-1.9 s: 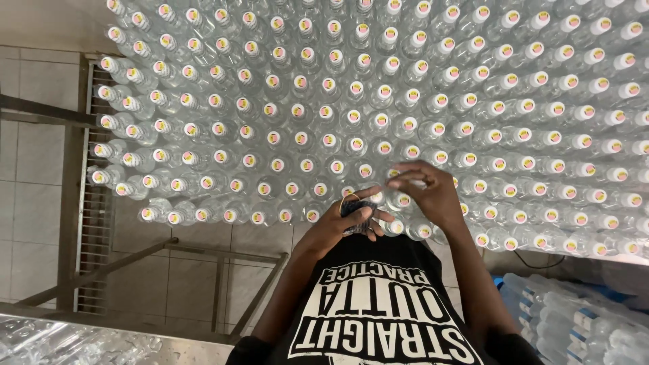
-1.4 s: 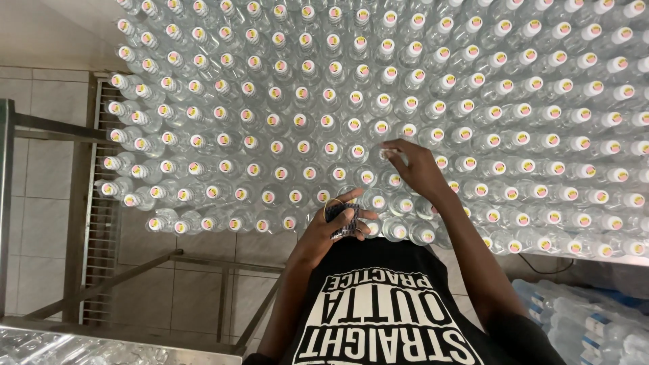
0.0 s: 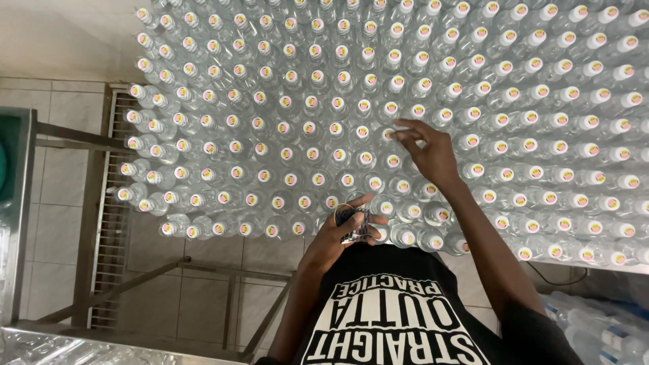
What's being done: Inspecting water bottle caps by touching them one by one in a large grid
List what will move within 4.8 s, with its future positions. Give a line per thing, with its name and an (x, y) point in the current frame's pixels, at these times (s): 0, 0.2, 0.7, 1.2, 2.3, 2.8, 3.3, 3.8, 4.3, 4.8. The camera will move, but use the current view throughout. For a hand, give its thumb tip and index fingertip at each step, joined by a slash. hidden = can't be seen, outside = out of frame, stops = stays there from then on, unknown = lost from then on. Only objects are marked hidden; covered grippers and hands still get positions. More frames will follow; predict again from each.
bundle of clear plastic cap seals with rubber band: (352, 225) (346, 225) (345, 223) (346, 223) (356, 213) (346, 204) (359, 194) (374, 191) (359, 194) (364, 192)
clear plastic cap seal: hidden hidden hidden hidden (394, 126) (395, 101) (395, 98) (395, 98) hidden hidden
clear plastic cap seal: hidden hidden hidden hidden hidden hidden hidden (375, 165) (394, 56) (400, 68)
left hand: (359, 216)/(369, 196) (352, 217)/(362, 196) (350, 215)/(361, 196) (353, 213)/(364, 194) (363, 203)/(376, 184) (350, 190)/(358, 178) (365, 183)/(374, 167) (382, 181)/(394, 164) (363, 183)/(373, 166) (367, 181)/(377, 164)
right hand: (396, 137)/(393, 122) (387, 124)/(376, 118) (387, 144)/(387, 125) (390, 144)/(385, 129) (399, 130)/(396, 115) (391, 111)/(389, 101) (392, 118)/(392, 90) (387, 179)/(381, 161) (395, 58)/(389, 47) (405, 67)/(398, 61)

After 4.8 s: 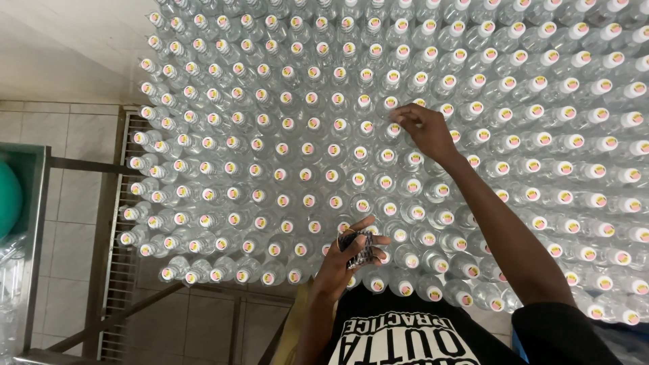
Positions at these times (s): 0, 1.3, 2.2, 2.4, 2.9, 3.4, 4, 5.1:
bundle of clear plastic cap seals with rubber band: (357, 248) (357, 245) (343, 255) (334, 261) (332, 260) (346, 251) (371, 238) (336, 250)
left hand: (360, 238)/(371, 218) (361, 234)/(371, 214) (346, 243)/(358, 222) (336, 248)/(346, 229) (334, 247)/(346, 229) (349, 238)/(361, 221) (377, 231)/(395, 217) (337, 238)/(348, 221)
right hand: (400, 120)/(393, 114) (391, 143)/(389, 123) (393, 101)/(391, 96) (388, 88)/(381, 84) (391, 110)/(393, 105) (393, 110)/(382, 96) (381, 224)/(375, 215) (390, 52)/(383, 49)

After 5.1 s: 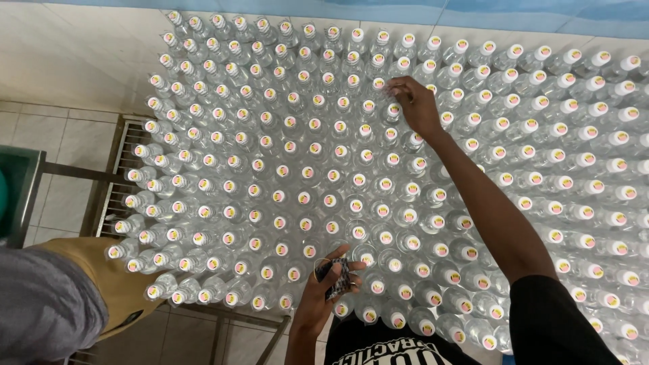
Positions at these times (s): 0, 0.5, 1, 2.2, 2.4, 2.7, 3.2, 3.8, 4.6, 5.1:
bundle of clear plastic cap seals with rubber band: (334, 277) (330, 276) (333, 275) (373, 273) (358, 272) (334, 276) (334, 270) (344, 266) (359, 267) (331, 280)
clear plastic cap seal: (391, 91) (399, 106) (394, 107) hidden hidden hidden hidden hidden hidden hidden
clear plastic cap seal: hidden hidden hidden (376, 248) (392, 160) (404, 67) (406, 85) (399, 84) hidden hidden
clear plastic cap seal: hidden hidden hidden hidden hidden hidden hidden hidden (394, 155) (356, 6)
left hand: (336, 265)/(347, 248) (334, 263)/(345, 246) (336, 262)/(347, 245) (383, 266)/(397, 246) (362, 261)/(375, 240) (337, 262)/(349, 244) (336, 257)/(348, 240) (345, 255)/(357, 234) (362, 254)/(376, 237) (328, 265)/(339, 248)
right hand: (395, 87)/(388, 84) (394, 110)/(393, 100) (393, 115)/(383, 100) (387, 254)/(376, 240) (397, 160)/(392, 165) (411, 63)/(402, 59) (402, 94)/(406, 84) (405, 107)/(402, 83) (401, 148)/(397, 153) (358, 1)/outside

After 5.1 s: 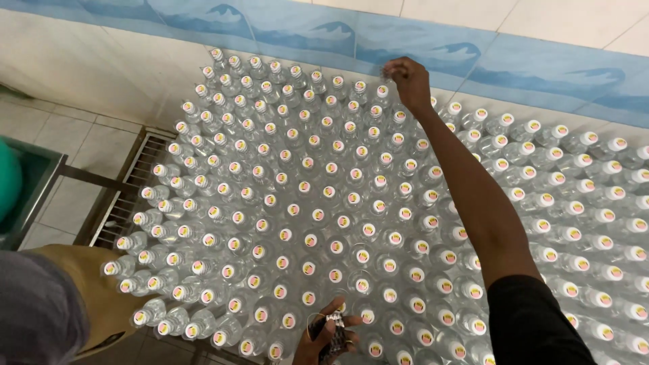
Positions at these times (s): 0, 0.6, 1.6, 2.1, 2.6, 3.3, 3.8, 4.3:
bundle of clear plastic cap seals with rubber band: (329, 336) (320, 336) (397, 361) (342, 342) (336, 340) stops
clear plastic cap seal: (388, 72) (385, 90) hidden hidden hidden hidden hidden hidden
clear plastic cap seal: hidden hidden hidden (443, 117) (439, 105) (428, 121) stops
left hand: (329, 319)/(341, 300) (317, 324)/(330, 303) (413, 357)/(429, 334) (346, 329)/(353, 308) (340, 327)/(343, 308) (337, 323)/(344, 304) (340, 321)/(346, 302) (343, 323)/(351, 303)
right hand: (391, 67)/(385, 66) (382, 94)/(381, 92) (412, 346)/(407, 332) (443, 113)/(442, 105) (438, 102)/(435, 100) (428, 119)/(432, 115) (424, 131)/(422, 114) (435, 134)/(427, 112)

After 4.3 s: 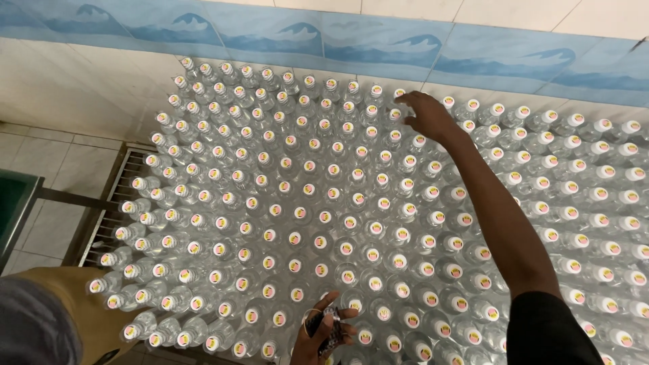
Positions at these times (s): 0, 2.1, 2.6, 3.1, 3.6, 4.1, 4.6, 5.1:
bundle of clear plastic cap seals with rubber band: (324, 330) (328, 327) (353, 333) outside outside outside outside outside
left hand: (328, 314)/(336, 294) (330, 312)/(339, 294) (359, 322)/(360, 301) outside outside outside/(330, 344) outside/(334, 351) outside/(342, 353)
right hand: (403, 124)/(393, 103) (396, 103)/(401, 86) (381, 312)/(365, 286) outside outside outside outside outside

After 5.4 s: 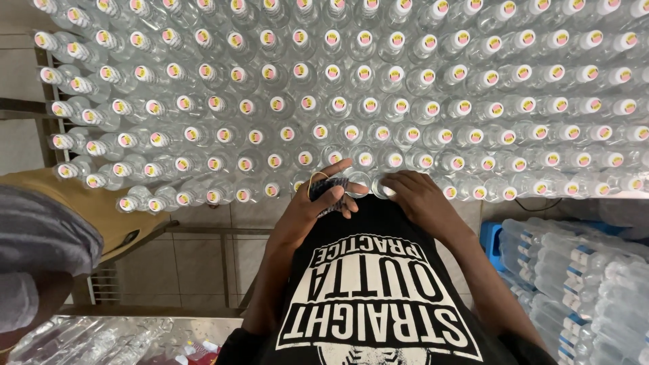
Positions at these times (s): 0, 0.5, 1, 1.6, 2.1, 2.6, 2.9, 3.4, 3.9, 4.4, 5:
bundle of clear plastic cap seals with rubber band: (329, 195) (346, 194) (375, 199) (337, 177) (342, 178) (370, 194) (380, 197) (368, 185) (362, 182) (359, 181) (357, 178)
left hand: (339, 188)/(349, 160) (356, 187)/(368, 162) (390, 200)/(407, 179) (345, 168)/(356, 145) (350, 171)/(362, 149) (382, 197)/(391, 169) (394, 206)/(405, 180) (382, 185)/(392, 163) (375, 180)/(384, 159) (371, 178)/(381, 156) (370, 175)/(378, 154)
right hand: (391, 196)/(382, 182) (393, 199)/(391, 178) (396, 199)/(399, 178) (396, 157)/(388, 151) (391, 166)/(396, 163) (384, 199)/(388, 184) (395, 205)/(400, 189) (429, 178)/(430, 168) (431, 179)/(423, 173) (429, 179)/(417, 168) (426, 191)/(410, 178)

